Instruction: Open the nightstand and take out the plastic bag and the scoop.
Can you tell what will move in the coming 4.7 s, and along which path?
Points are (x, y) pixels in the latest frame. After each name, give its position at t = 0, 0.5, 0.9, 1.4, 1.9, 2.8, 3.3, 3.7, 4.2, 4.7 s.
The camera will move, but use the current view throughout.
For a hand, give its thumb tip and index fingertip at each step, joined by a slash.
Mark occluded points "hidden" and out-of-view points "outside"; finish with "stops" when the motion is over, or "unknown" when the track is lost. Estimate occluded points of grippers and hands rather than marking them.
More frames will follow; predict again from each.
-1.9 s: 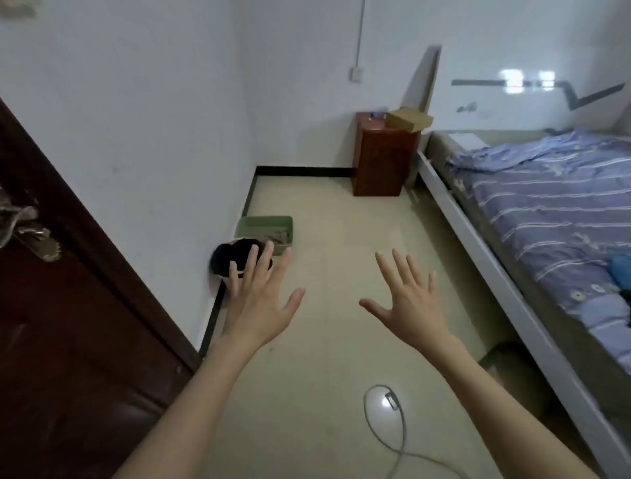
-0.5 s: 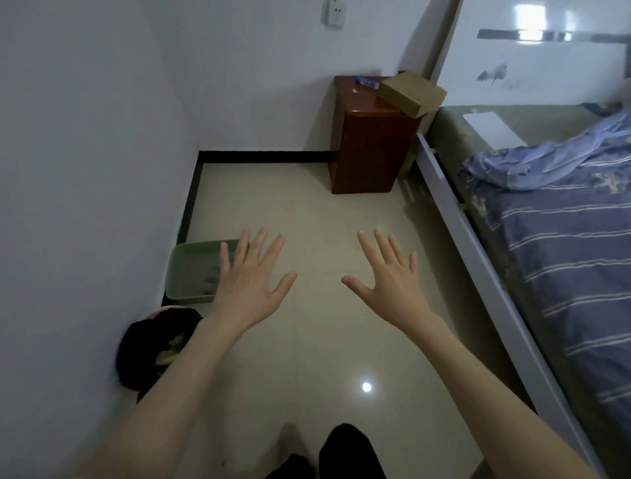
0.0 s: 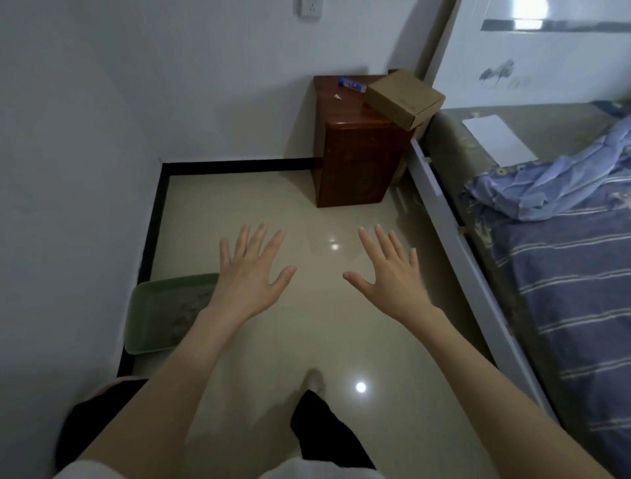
red-brown wooden nightstand door: (356, 179) (356, 179) (356, 179) (356, 179) (356, 179) (355, 178) (358, 185) (358, 196) (363, 202) (376, 217)
left hand: (293, 263)/(280, 225) (315, 148)/(307, 122) (320, 99)/(312, 86) (328, 122)/(317, 118) (336, 160)/(324, 147) (333, 160)/(325, 148) (335, 166)/(337, 163) (337, 150)/(339, 135) (339, 139)/(342, 122) (345, 136)/(344, 121)
right hand: (344, 268)/(361, 223) (355, 158)/(368, 128) (350, 113)/(361, 92) (348, 116)/(352, 101) (349, 138)/(352, 120) (350, 136)/(353, 118) (347, 165)/(347, 158) (348, 163)/(351, 169) (353, 173)/(361, 179) (376, 185)/(376, 172)

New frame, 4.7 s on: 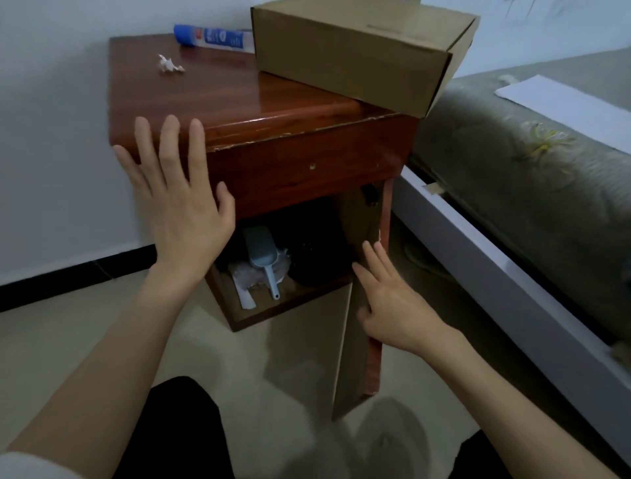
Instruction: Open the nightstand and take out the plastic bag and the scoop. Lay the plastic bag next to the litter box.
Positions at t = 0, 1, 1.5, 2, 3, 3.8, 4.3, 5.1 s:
red-brown wooden nightstand door: (361, 326) (441, 304) (456, 294) (430, 281) (430, 281) (430, 281) (430, 281) hidden
clear plastic bag with red print: (254, 274) (254, 274) (254, 274) (254, 274) (260, 271) (187, 453) hidden hidden
light blue plastic scoop: (262, 253) (262, 253) (262, 253) (262, 253) (273, 254) (231, 300) hidden hidden
left hand: (215, 176)/(188, 120) (214, 188)/(193, 121) (220, 191)/(198, 126) (270, 306)/(268, 270) (250, 271)/(244, 264) (87, 441)/(92, 437) unknown
right hand: (361, 305)/(349, 259) (446, 278)/(438, 226) (421, 259)/(443, 215) (316, 284)/(317, 252) (284, 282)/(288, 278) (299, 385)/(311, 385) outside unknown

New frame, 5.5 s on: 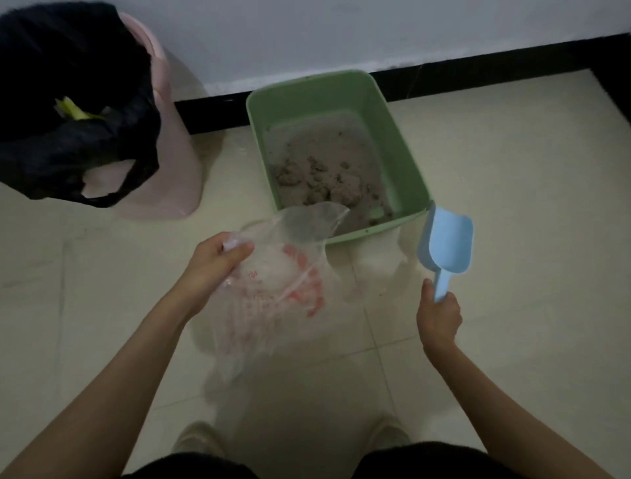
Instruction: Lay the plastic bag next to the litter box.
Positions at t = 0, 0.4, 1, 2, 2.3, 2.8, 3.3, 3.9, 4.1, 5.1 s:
clear plastic bag with red print: (276, 291) (264, 277) (264, 277) (236, 265) (227, 255) (218, 254) (209, 253) (195, 275) (208, 261) (234, 292)
light blue plastic scoop: (447, 245) (420, 257) stops
left hand: (251, 243)/(248, 253) (223, 249)/(228, 246) (226, 245)/(240, 246) (255, 245)/(208, 218) (220, 245)/(208, 236) (159, 267)/(152, 265) (136, 293)/(157, 260) (93, 267)/(99, 279) (125, 259)/(153, 255) (186, 297)/(187, 309)
right hand: (431, 280)/(429, 298) (408, 287)/(411, 300) (353, 245)/(348, 246) (250, 179)/(248, 204) (233, 206)/(225, 209) (304, 218)/(308, 235) (308, 215)/(310, 226) (307, 233)/(330, 245) (299, 220)/(288, 232) (307, 243)/(312, 244)

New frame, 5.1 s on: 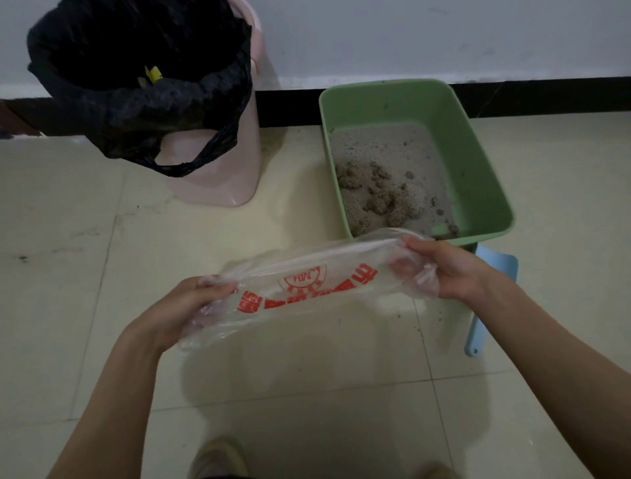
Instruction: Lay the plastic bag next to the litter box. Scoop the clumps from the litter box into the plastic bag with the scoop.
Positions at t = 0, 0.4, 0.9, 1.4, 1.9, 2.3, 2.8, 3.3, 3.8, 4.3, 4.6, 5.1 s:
clear plastic bag with red print: (308, 283) (301, 272) (290, 299) (283, 277) (281, 276) (282, 290) (290, 289) stops
light blue plastic scoop: (495, 273) (495, 273) (495, 273) (495, 273) (495, 273) (495, 273) (495, 273) (503, 282) (477, 195) (406, 219) (396, 218) (412, 206)
left hand: (241, 285)/(238, 298) (173, 271)/(202, 260) (221, 287)/(225, 261) (237, 272)/(229, 242) (254, 305)/(258, 246) (262, 311)/(262, 260) (345, 268)/(348, 232) (383, 270)/(372, 231) (365, 234)/(351, 202) (360, 229)/(339, 192) stops
right hand: (396, 239)/(394, 244) (375, 252)/(373, 259) (345, 256)/(351, 302) (336, 280)/(338, 260) (318, 296)/(298, 244) (309, 289)/(299, 260) (432, 291)/(446, 307) (487, 308)/(477, 309) (483, 225)/(483, 240) (428, 204)/(446, 210) (416, 203)/(436, 207) (433, 184)/(452, 185)

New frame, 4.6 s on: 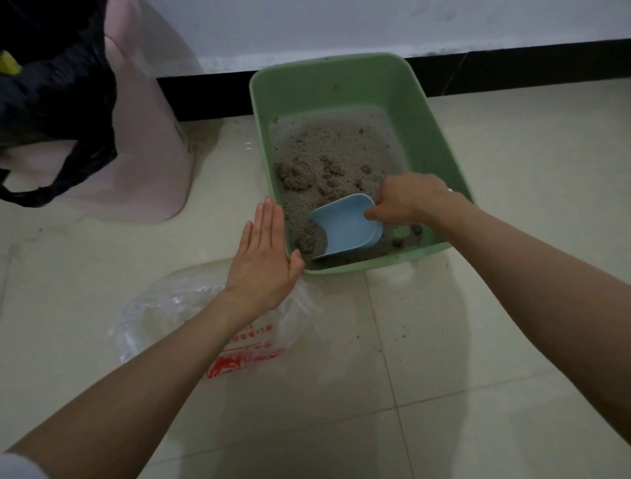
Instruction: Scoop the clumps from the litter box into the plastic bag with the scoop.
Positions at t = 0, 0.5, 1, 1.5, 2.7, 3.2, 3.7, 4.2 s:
light blue plastic scoop: (348, 225) (360, 214) (340, 230) (326, 221) (353, 199) (355, 217) (335, 219) (336, 203)
small round litter clump: (306, 243) (306, 243) (303, 242) (297, 239) (333, 203) (341, 228) (317, 231) (318, 209)
small crumbly litter clump: hidden hidden hidden hidden hidden (310, 222) (295, 228) (302, 202)
right hand: (367, 209)/(390, 212) (380, 189)/(403, 189) (361, 213)/(383, 216) (350, 199)/(372, 204) (396, 203)/(401, 220) (396, 206)/(408, 209) (374, 209)/(388, 219) (374, 207)/(380, 224)

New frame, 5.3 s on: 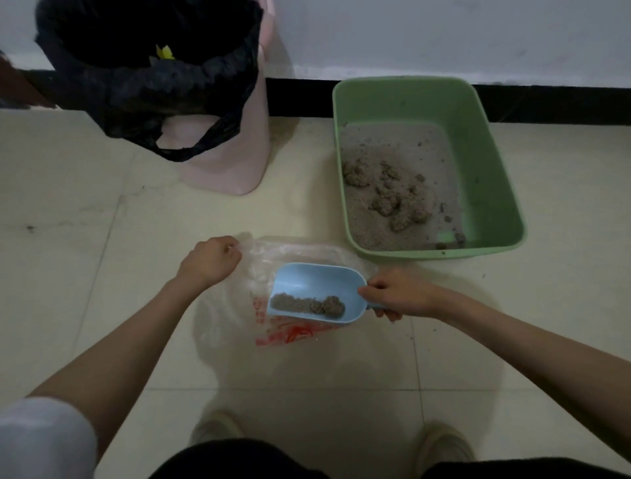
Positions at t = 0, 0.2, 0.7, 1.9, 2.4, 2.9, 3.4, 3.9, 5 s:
clear plastic bag with red print: (271, 293) (277, 295) (272, 285) (270, 279) stops
light blue plastic scoop: (320, 293) (317, 271) (324, 264) (432, 203) (431, 211) (430, 206) (426, 213) (409, 205) (397, 179)
small round litter clump: (333, 307) (331, 275) (277, 261) stops
small crumbly litter clump: (314, 306) (314, 273) (264, 268) stops
large litter clump: (409, 211) (409, 211) (409, 211) (409, 211) (409, 211) (409, 211) (409, 211) (385, 186) (380, 160)
left hand: (236, 248)/(238, 248) (235, 249)/(238, 255) (229, 253)/(222, 235) (360, 221)/(350, 181) stops
right hand: (357, 287)/(375, 309) (339, 267)/(361, 292) (343, 255)/(366, 266) (460, 203)/(472, 227) (457, 212)/(470, 229) (459, 206)/(467, 220) (461, 215)/(464, 229) (437, 216)/(435, 233) (424, 200)/(418, 211)

